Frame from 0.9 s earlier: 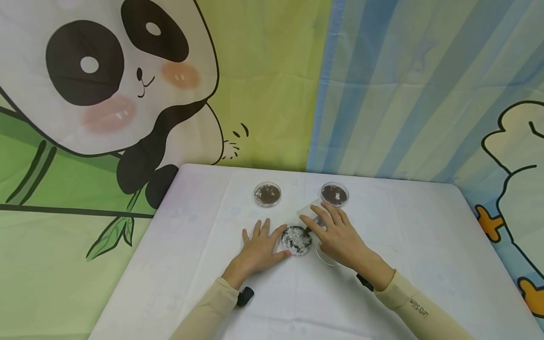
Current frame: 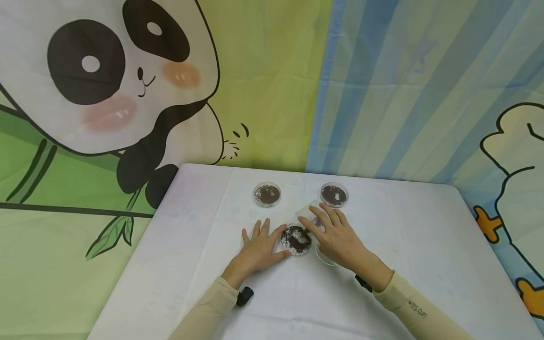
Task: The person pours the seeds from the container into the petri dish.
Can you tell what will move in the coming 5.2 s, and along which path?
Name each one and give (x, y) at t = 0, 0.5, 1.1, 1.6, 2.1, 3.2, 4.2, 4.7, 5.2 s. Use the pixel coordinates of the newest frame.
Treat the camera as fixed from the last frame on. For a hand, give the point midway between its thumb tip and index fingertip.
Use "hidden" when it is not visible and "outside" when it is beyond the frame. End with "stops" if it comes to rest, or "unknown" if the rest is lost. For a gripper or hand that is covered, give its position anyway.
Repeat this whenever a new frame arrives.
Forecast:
clear plastic seed container: (313, 217) (317, 220) (327, 218) (334, 216) (351, 207) (389, 200) stops
right hand: (309, 230) (312, 229) (326, 218) (339, 214) (357, 207) (396, 194) (394, 191) (372, 199) (349, 222)

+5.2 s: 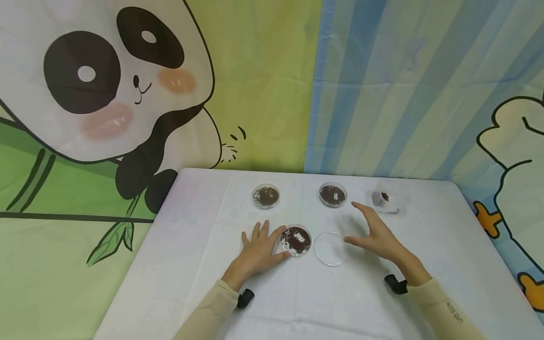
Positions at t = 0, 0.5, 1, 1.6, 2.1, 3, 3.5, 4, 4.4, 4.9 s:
clear petri dish lid: (330, 249) (330, 249) (329, 248) (327, 245) (328, 241) (316, 233) (308, 235) (302, 236) (298, 237) (295, 239)
right hand: (347, 221) (337, 244) (335, 249) (333, 246) (331, 241) (313, 232) (304, 233) (297, 236) (292, 237) (289, 240)

